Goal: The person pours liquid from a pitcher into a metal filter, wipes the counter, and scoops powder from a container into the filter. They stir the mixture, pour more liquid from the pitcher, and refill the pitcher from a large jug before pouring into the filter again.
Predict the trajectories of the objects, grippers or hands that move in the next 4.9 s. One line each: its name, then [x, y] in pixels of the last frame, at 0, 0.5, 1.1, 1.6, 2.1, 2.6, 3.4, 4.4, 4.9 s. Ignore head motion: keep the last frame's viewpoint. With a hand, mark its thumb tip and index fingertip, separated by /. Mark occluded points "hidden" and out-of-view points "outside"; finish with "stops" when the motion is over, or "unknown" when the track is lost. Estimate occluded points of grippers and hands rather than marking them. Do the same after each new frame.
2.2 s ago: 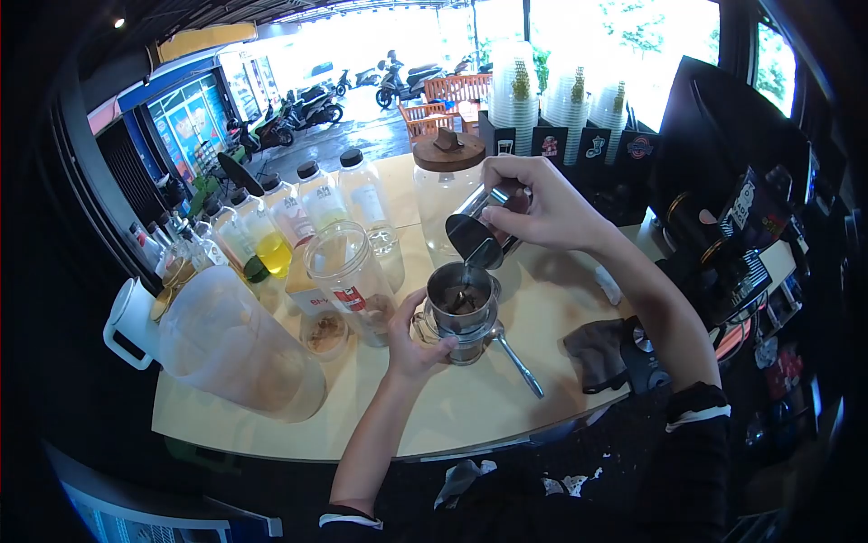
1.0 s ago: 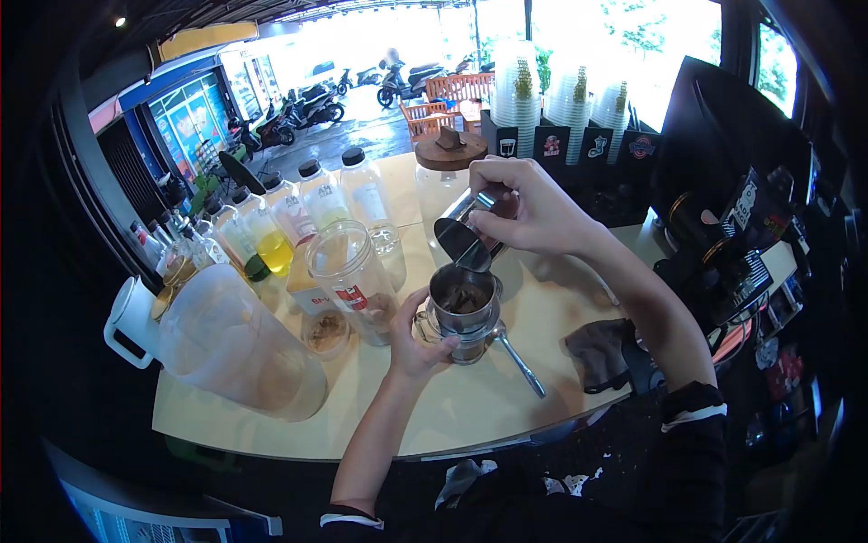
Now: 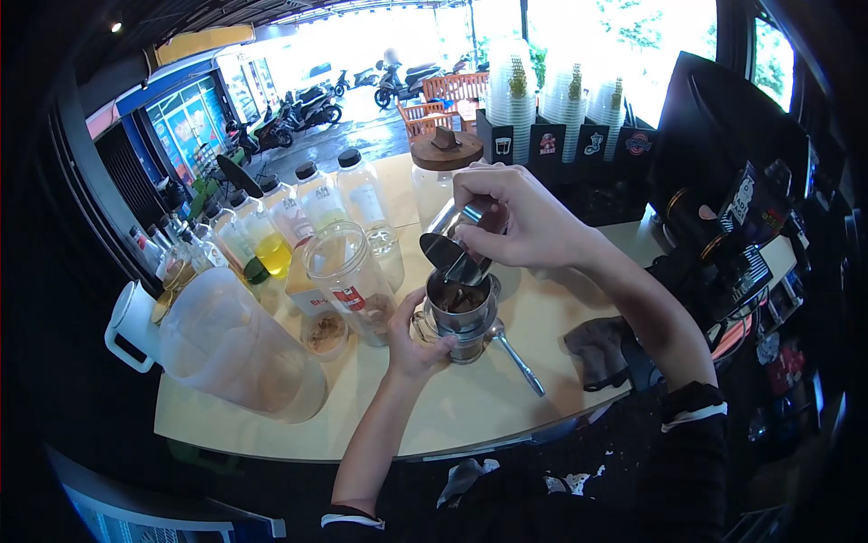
small stainless steel pitcher: [464, 240] [491, 246] [477, 233] [479, 242] [496, 239] [350, 349] [359, 390] [368, 391] [383, 387]
large translucent plastic jug: [241, 348] [241, 348] [241, 348] [241, 348] [241, 348] [241, 348] [249, 347] [250, 357] [271, 353]
left hand: [460, 335]/[433, 282] [459, 336]/[434, 283] [458, 335]/[432, 285] [458, 335]/[432, 286] [447, 329]/[407, 276] [302, 412]/[272, 393] [156, 319]/[183, 296] [204, 328]/[201, 286] [254, 332]/[240, 287]
right hand: [461, 233]/[478, 211] [494, 241]/[514, 218] [479, 225]/[492, 209] [477, 241]/[497, 222] [496, 214]/[522, 208] [363, 294]/[389, 297] [383, 372]/[386, 378] [393, 369]/[398, 377] [407, 364]/[412, 371]

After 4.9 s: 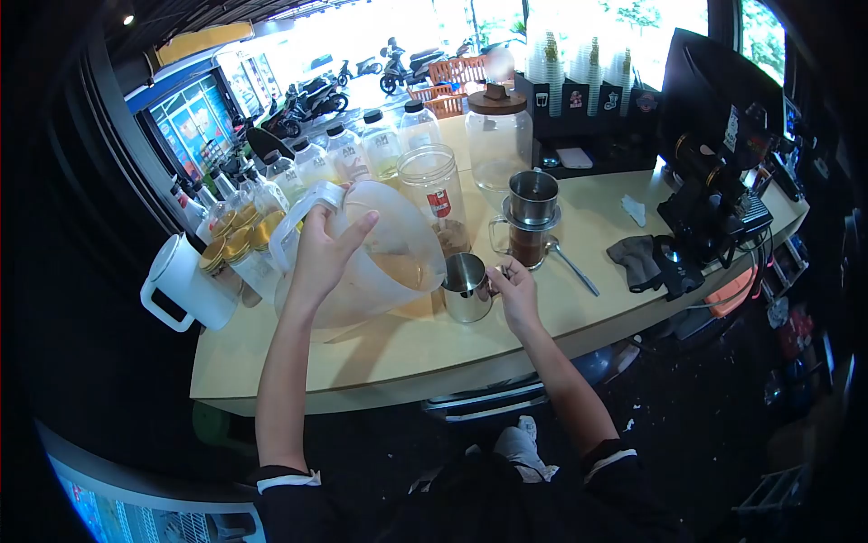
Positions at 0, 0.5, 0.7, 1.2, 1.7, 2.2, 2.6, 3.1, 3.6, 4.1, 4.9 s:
left hand: [370, 212]/[345, 184] [382, 212]/[359, 185] [383, 210]/[359, 186] [391, 213]/[364, 187] [393, 215]/[368, 190] [391, 215]/[367, 190] [389, 215]/[367, 187] [394, 205]/[367, 184] [391, 204]/[363, 179] [383, 209]/[359, 189] [381, 209]/[356, 186]
right hand: [488, 262]/[492, 270] [493, 259]/[493, 266] [489, 262]/[489, 269] [489, 264]/[489, 271] [490, 264]/[492, 265] [400, 352]/[408, 316] [368, 308]/[390, 276] [367, 302]/[388, 272] [364, 303]/[384, 271] stops

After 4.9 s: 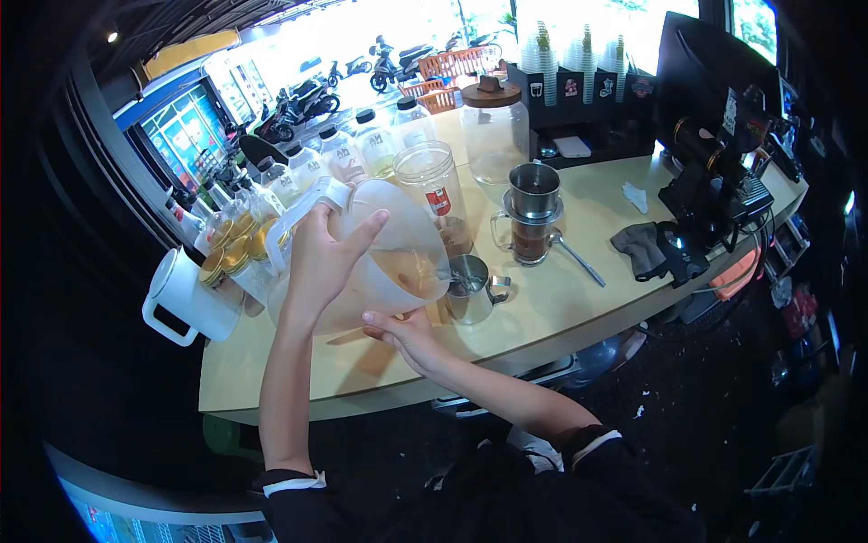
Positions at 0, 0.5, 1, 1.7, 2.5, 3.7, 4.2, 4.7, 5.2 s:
small stainless steel pitcher: [469, 289] [469, 289] [469, 289] [469, 289] [468, 288] [589, 134] [576, 134] stops
large translucent plastic jug: [361, 258] [366, 255] [342, 262] [301, 282] stops
left hand: [379, 213]/[352, 189] [374, 208]/[348, 188] [276, 218]/[276, 203] [212, 276]/[225, 258] [383, 333]/[362, 319] [535, 225]/[499, 187] [534, 228]/[502, 191] unknown
right hand: [366, 308]/[386, 281] [369, 311]/[393, 275] [348, 314]/[395, 251] [385, 327]/[371, 283] [498, 278]/[502, 295] [596, 116]/[606, 118] [574, 114]/[588, 114] [570, 113]/[585, 111] [568, 106]/[579, 107]

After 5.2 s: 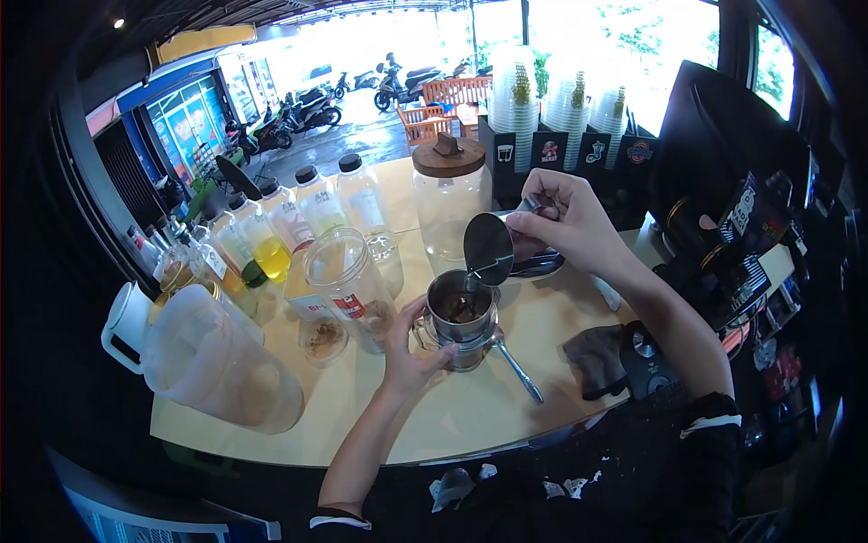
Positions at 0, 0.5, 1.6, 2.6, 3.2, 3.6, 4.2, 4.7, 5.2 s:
small stainless steel pitcher: [510, 248] [513, 239] [486, 236] [492, 232] [497, 225] [503, 229] [513, 249] [519, 239] [491, 240]
right hand: [512, 211]/[529, 211] [513, 203]/[532, 202] [485, 202]/[506, 199] [489, 197]/[514, 195] [497, 191]/[514, 188] [503, 192]/[520, 189] [513, 213]/[535, 209] [520, 201]/[539, 201] [488, 207]/[511, 204]

